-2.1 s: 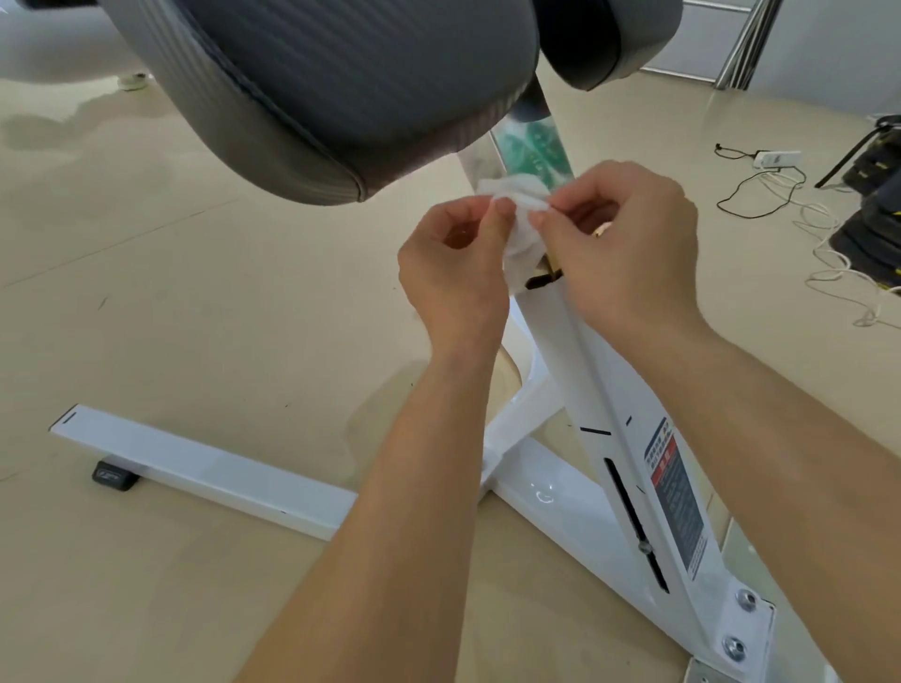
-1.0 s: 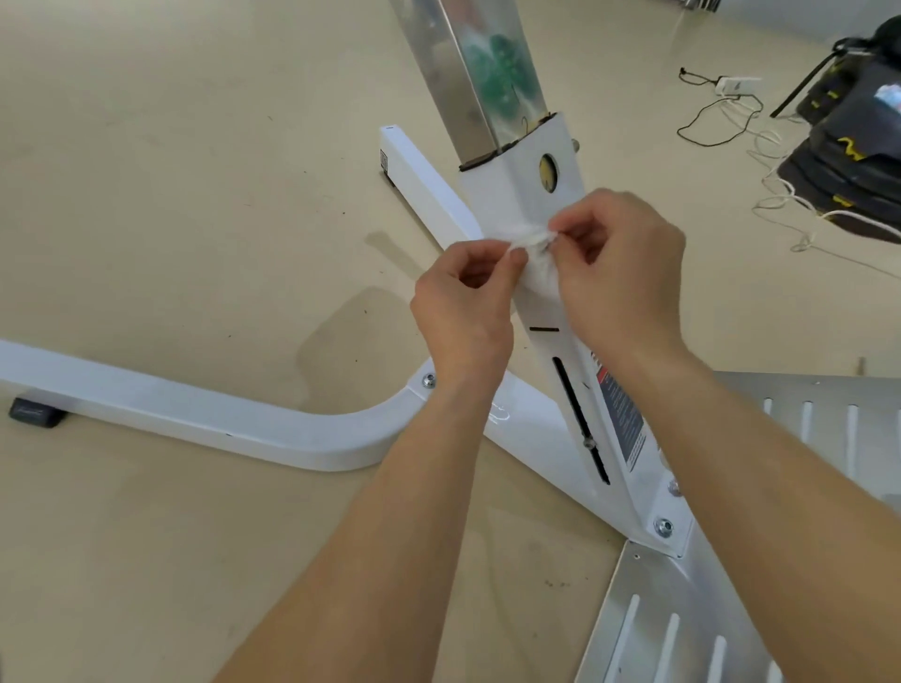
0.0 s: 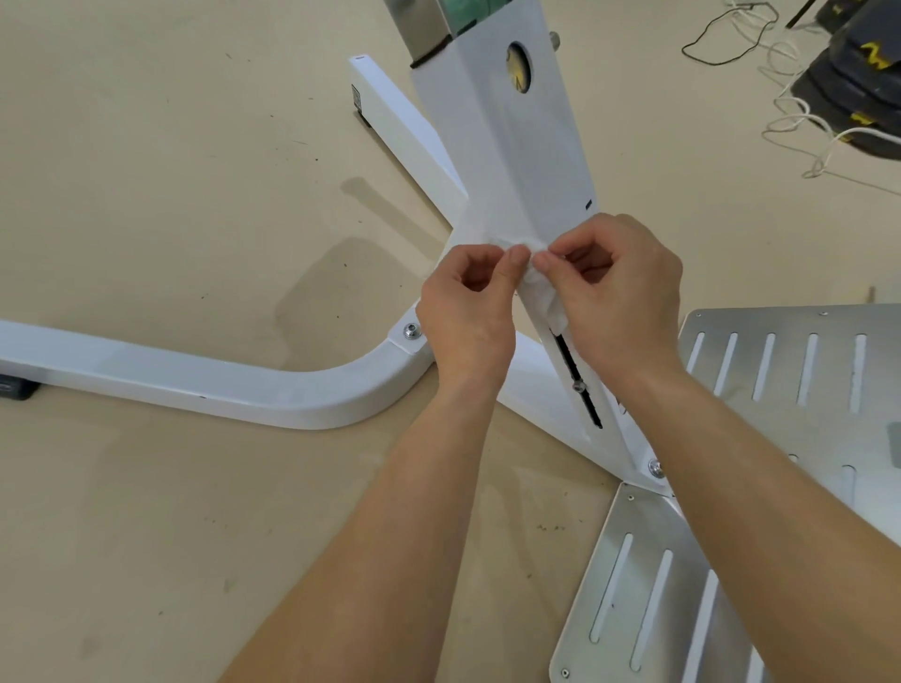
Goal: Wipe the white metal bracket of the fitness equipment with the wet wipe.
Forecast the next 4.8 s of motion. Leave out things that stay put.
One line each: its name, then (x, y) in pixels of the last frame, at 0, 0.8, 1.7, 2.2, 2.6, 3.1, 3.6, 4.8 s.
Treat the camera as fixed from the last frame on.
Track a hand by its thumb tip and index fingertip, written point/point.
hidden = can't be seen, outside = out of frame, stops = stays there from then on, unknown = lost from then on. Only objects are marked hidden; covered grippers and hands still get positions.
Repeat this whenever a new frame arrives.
crumpled white wet wipe: (538, 282) (563, 349) (576, 390) (578, 406) (575, 403) (580, 409) (591, 432) (588, 461)
left hand: (520, 243)/(508, 261) (547, 317)/(536, 326) (559, 362)/(550, 367) (559, 382)/(561, 382) (559, 376)/(558, 382) (560, 379)/(562, 382) (571, 405)/(571, 408) (572, 459)/(577, 453)
right hand: (545, 251)/(555, 259) (567, 323)/(580, 329) (582, 370)/(596, 375) (587, 394)/(596, 397) (590, 382)/(596, 387) (598, 392)/(605, 397) (609, 422)/(617, 426) (597, 460)/(599, 457)

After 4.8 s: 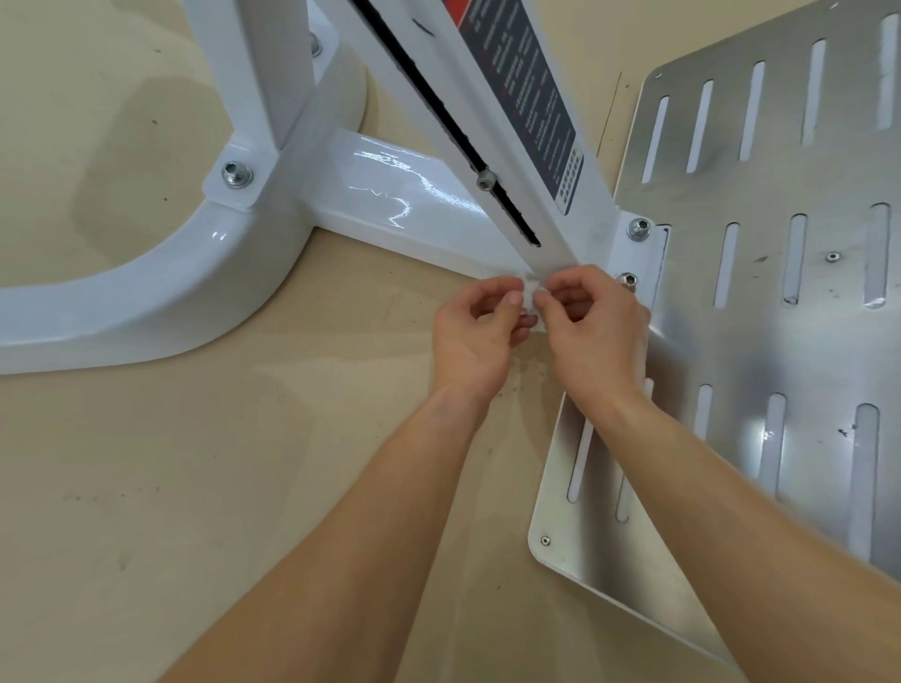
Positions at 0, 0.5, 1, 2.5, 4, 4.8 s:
crumpled white wet wipe: (532, 299) (384, 261) (381, 247) (582, 320) (534, 294) (506, 256)
left hand: (513, 301)/(517, 293) (373, 267)/(365, 262) (369, 237)/(356, 229) (564, 307)/(563, 305) (519, 277)/(508, 272) (491, 232)/(488, 218)
right hand: (543, 293)/(543, 287) (477, 316)/(454, 290) (482, 330)/(458, 318) (611, 338)/(586, 340) (623, 326)/(607, 313) (567, 321)/(552, 308)

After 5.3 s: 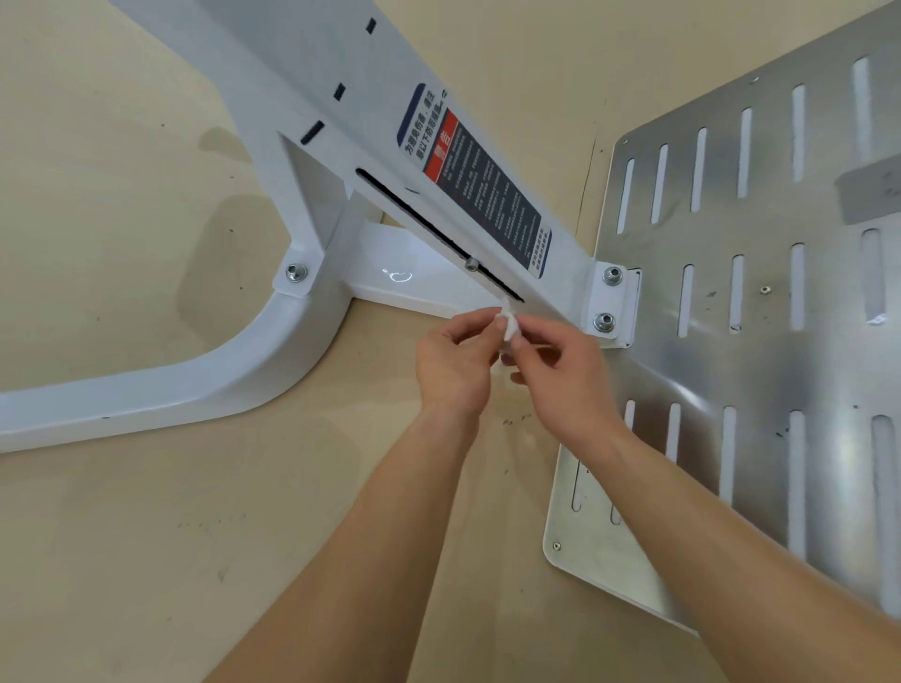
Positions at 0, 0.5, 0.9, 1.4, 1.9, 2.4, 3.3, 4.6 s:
crumpled white wet wipe: (508, 325) (538, 287) (519, 269) (393, 279) (271, 287) (333, 310) hidden (269, 229)
left hand: (505, 324)/(504, 316) (446, 333)/(455, 327) (407, 330)/(417, 326) (320, 359)/(330, 355) (201, 412)/(210, 399) (234, 375)/(244, 364) (247, 358)/(258, 349) (234, 320)/(245, 310)
right hand: (510, 326)/(495, 318) (554, 282)/(544, 270) (512, 250)/(507, 231) (393, 280)/(381, 254) (269, 333)/(262, 332) (344, 308)/(336, 302) (374, 284)/(365, 279) (318, 287)/(280, 237)

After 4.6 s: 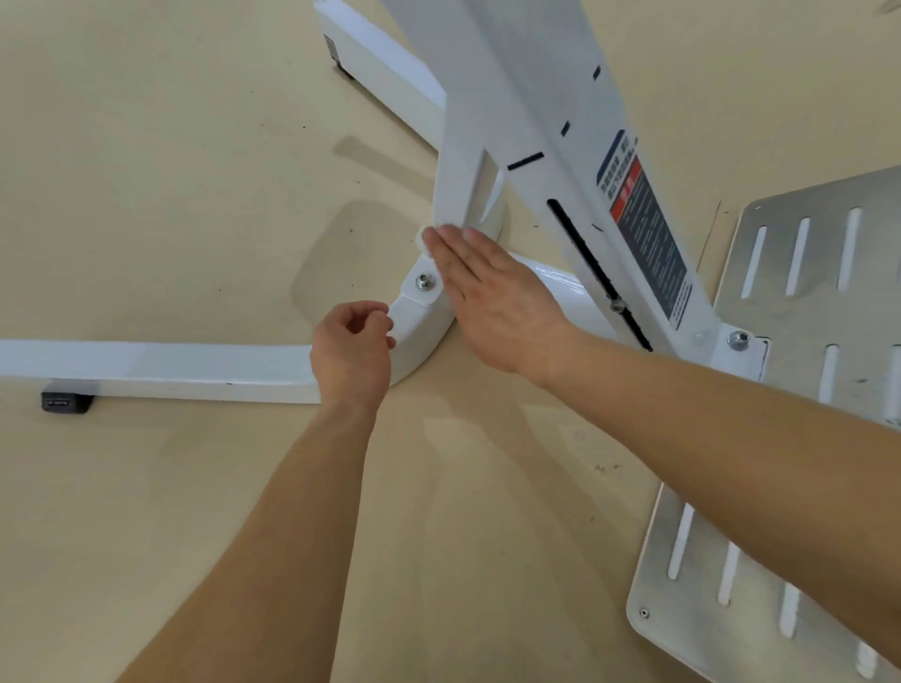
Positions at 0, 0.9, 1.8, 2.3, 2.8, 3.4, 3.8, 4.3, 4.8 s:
left hand: (374, 317)/(386, 309) (433, 305)/(452, 303) unknown
right hand: (457, 299)/(431, 247) (562, 339)/(524, 338) unknown

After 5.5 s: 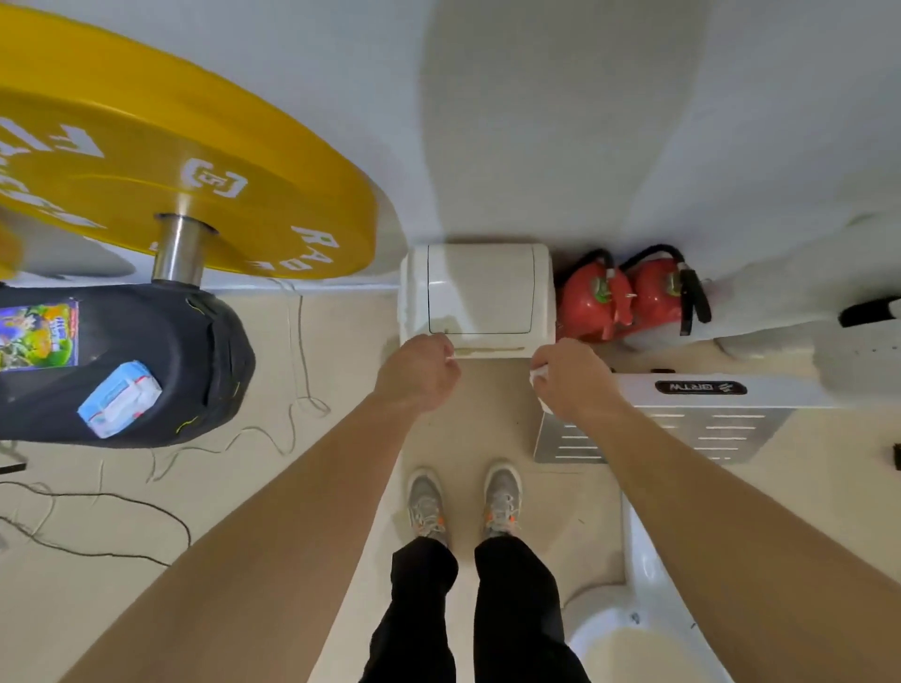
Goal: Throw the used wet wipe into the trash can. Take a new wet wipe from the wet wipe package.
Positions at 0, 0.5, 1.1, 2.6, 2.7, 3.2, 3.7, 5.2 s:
crumpled white wet wipe: (539, 380) (505, 332) hidden hidden hidden hidden hidden hidden
left hand: (448, 356)/(450, 349) (457, 325)/(451, 297) (454, 327)/(446, 299) (82, 508)/(83, 495) (80, 488)/(81, 478) (129, 405)/(102, 389) (87, 389)/(98, 390) (130, 390)/(125, 386)
right hand: (544, 373)/(530, 372) (503, 335)/(509, 334) (501, 344)/(496, 334) (117, 453)/(117, 434) (116, 434)/(116, 417) (138, 401)/(136, 377) (136, 397)/(136, 375) (129, 391)/(137, 376)

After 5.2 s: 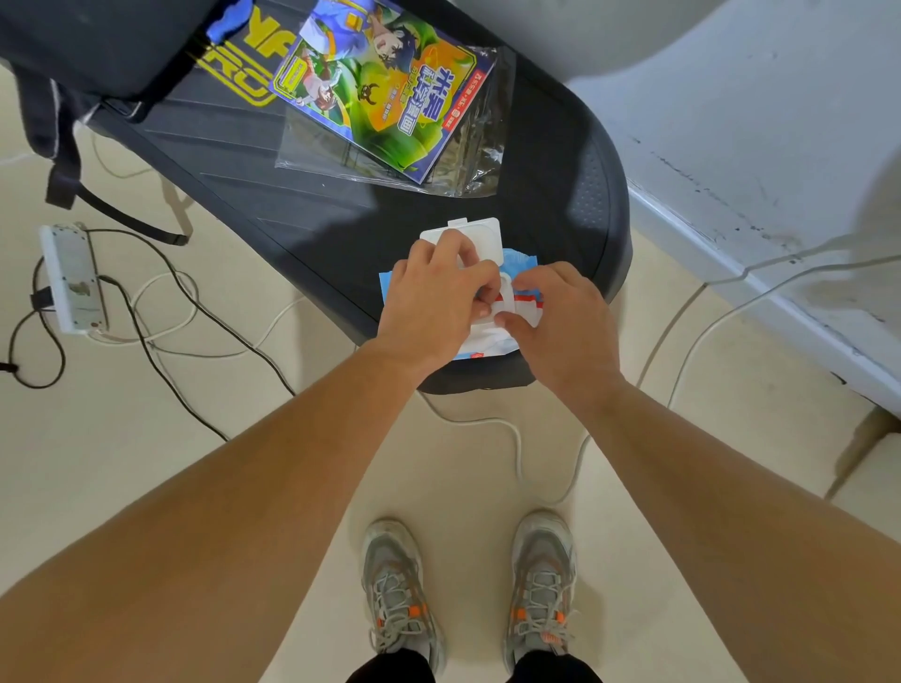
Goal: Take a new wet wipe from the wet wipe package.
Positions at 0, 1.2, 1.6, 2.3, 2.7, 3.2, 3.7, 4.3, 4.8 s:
blue and white wet wipe package: (467, 304) (454, 309) (449, 307) (452, 306) stops
left hand: (490, 299)/(487, 286) (418, 320)/(414, 318) (417, 310)/(412, 319) (426, 312)/(437, 295) (456, 319)/(435, 300) (458, 309)/(448, 267) (459, 310)/(449, 272) (461, 307)/(448, 266) (459, 306)/(446, 264)
right hand: (497, 306)/(517, 283) (459, 328)/(462, 290) (467, 326)/(466, 282) (461, 300)/(461, 286) (471, 296)/(471, 286) (493, 291)/(489, 295) (469, 295)/(448, 290) (500, 288)/(495, 275) (490, 287)/(490, 288)

